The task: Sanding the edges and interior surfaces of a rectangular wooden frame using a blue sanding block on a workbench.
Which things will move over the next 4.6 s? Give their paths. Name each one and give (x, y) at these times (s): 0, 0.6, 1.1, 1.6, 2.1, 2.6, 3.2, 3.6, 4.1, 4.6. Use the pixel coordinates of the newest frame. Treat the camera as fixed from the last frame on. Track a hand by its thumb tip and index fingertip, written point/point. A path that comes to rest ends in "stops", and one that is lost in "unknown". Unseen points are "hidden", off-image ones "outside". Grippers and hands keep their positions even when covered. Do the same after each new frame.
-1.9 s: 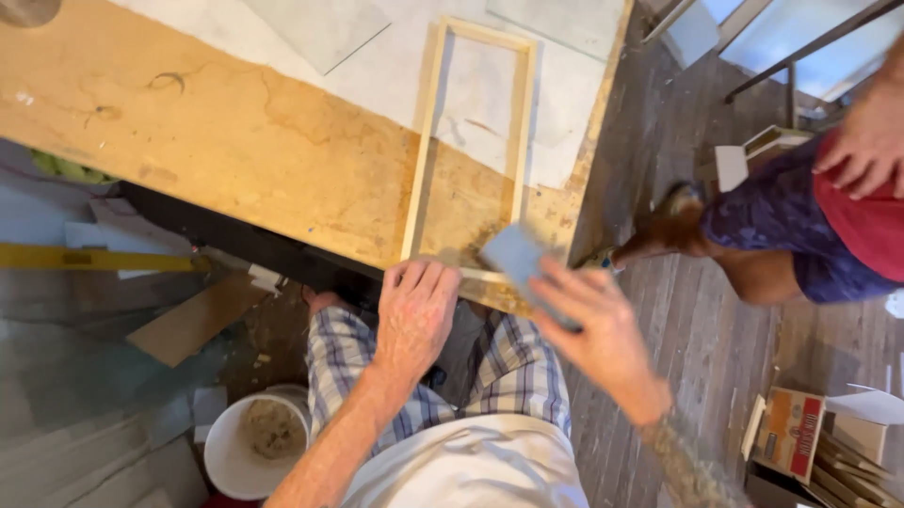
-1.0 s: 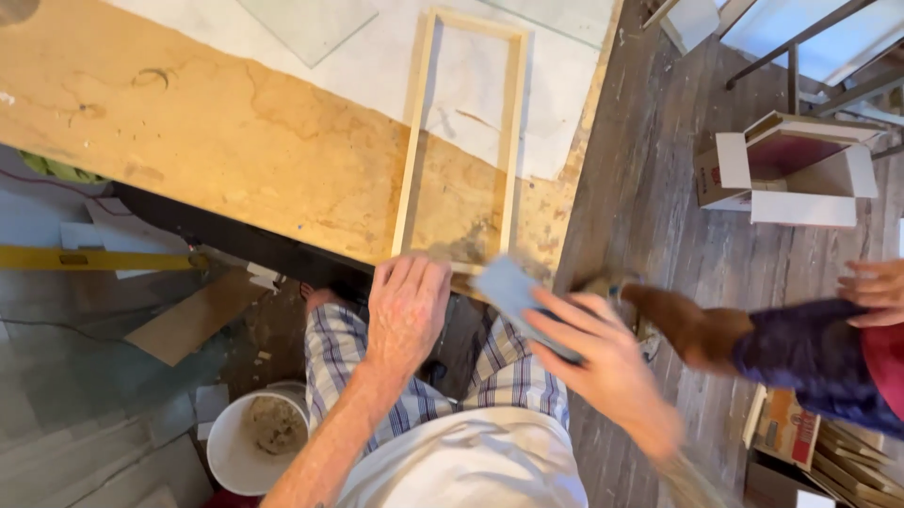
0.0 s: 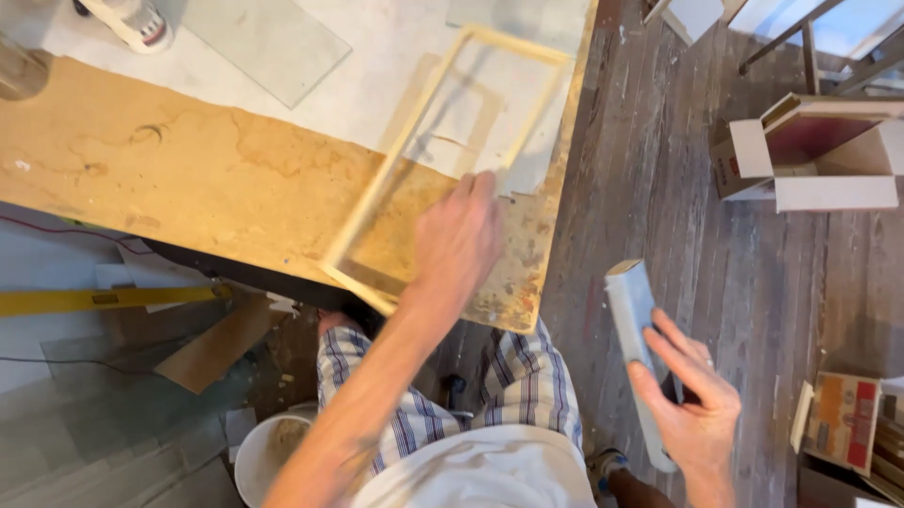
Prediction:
rectangular wooden frame: (445, 176) (369, 208) (362, 201) stops
blue sanding block: (643, 361) (575, 321) (513, 253) (529, 261) (510, 277) (494, 273) (487, 262) (496, 281) (514, 245) (508, 286)
left hand: (484, 193)/(486, 200) (383, 276)/(400, 248) (450, 273)/(453, 266) stops
right hand: (632, 367)/(650, 331) (562, 326)/(568, 298) (513, 282)/(505, 255) (531, 291)/(524, 263) (513, 310)/(504, 283) (496, 302)/(487, 276) (488, 290)/(481, 265) (496, 310)/(485, 283) (515, 274)/(509, 245) (509, 313)/(499, 288)

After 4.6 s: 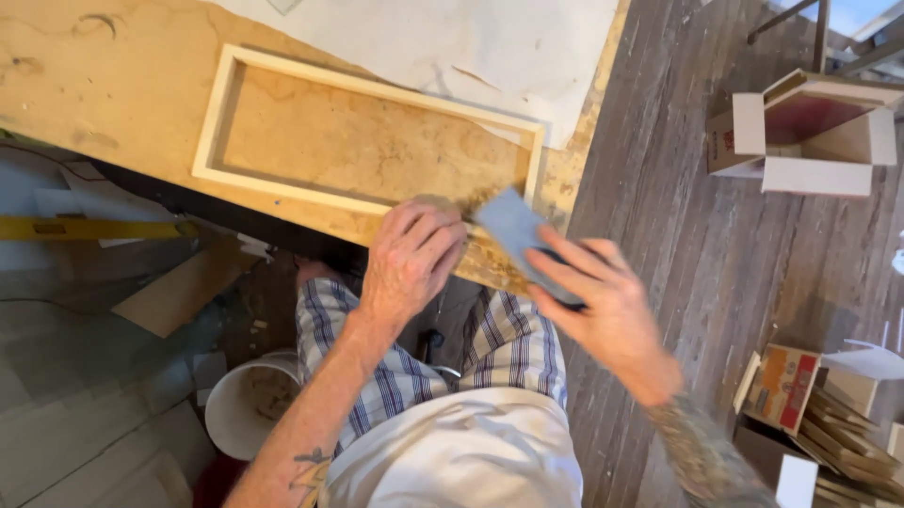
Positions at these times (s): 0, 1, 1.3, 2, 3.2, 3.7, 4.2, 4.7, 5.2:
blue sanding block: (533, 253) (543, 248) (532, 250) (551, 226) (520, 249) (527, 211) (540, 246) (509, 229) (548, 222)
left hand: (466, 229)/(468, 230) (465, 232)/(463, 232) (463, 236)/(463, 233) (459, 230)/(463, 231) (460, 230)/(463, 229) (458, 228)/(456, 228) (456, 229)/(451, 228) stops
right hand: (529, 281)/(523, 254) (542, 279)/(534, 250) (527, 284)/(523, 254) (550, 256)/(545, 226) (519, 281)/(509, 252) (529, 242)/(525, 214) (540, 279)/(531, 247) (514, 261)/(505, 232) (547, 251)/(542, 220)

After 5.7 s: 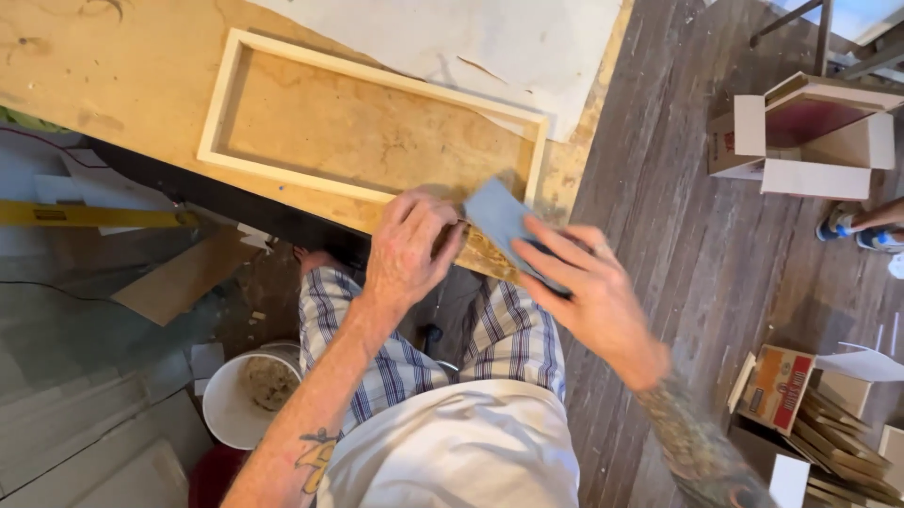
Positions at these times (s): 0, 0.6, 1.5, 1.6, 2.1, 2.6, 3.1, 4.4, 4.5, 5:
rectangular wooden frame: (374, 127) (376, 134) (409, 146) (426, 118) (463, 107) (460, 109) (460, 103) stops
blue sanding block: (520, 240) (656, 337) (676, 351) (696, 346) (647, 321) (616, 289) (518, 248) (535, 233) (502, 228) (533, 229)
left hand: (460, 221)/(454, 222) (531, 273)/(519, 208) (524, 251)/(552, 225) (515, 298)/(553, 249) (471, 254)/(483, 238) (493, 280)/(504, 258) (455, 249)/(465, 242) stops
right hand: (517, 273)/(510, 246) (644, 346)/(659, 309) (659, 359)/(682, 329) (682, 354)/(711, 326) (637, 331)/(661, 302) (602, 299)/(622, 263) (516, 275)/(504, 246) (532, 261)/(528, 233) (500, 258)/(491, 230) (532, 259)/(526, 230)

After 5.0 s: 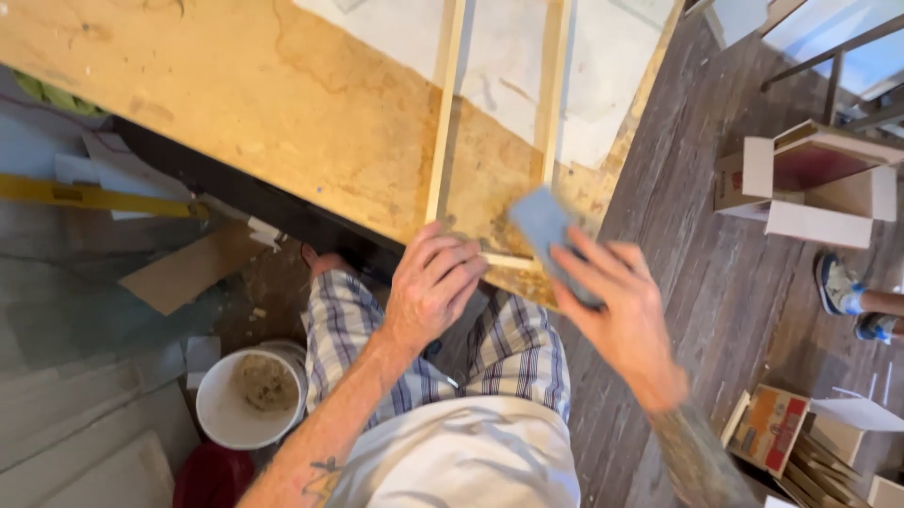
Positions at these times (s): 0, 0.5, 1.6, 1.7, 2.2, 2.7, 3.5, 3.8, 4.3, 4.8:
blue sanding block: (561, 251) (534, 272) (539, 233) (521, 264) (561, 237) (530, 272) (560, 233) (561, 244) (525, 269) (561, 237)
right hand: (557, 280)/(554, 252) (530, 304)/(522, 277) (532, 262)/(530, 231) (516, 294)/(509, 267) (554, 257)/(551, 230) (522, 304)/(517, 277) (555, 261)/(554, 233) (558, 272)/(555, 243) (521, 301)/(512, 272) (555, 261)/(555, 236)

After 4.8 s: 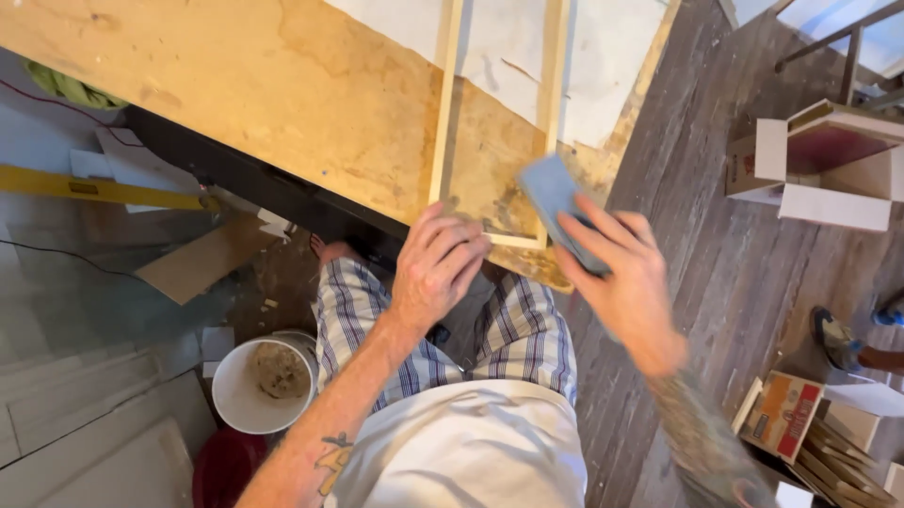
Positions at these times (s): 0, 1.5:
blue sanding block: (568, 220) (563, 255)
right hand: (562, 244)/(561, 219) (559, 291)/(559, 258)

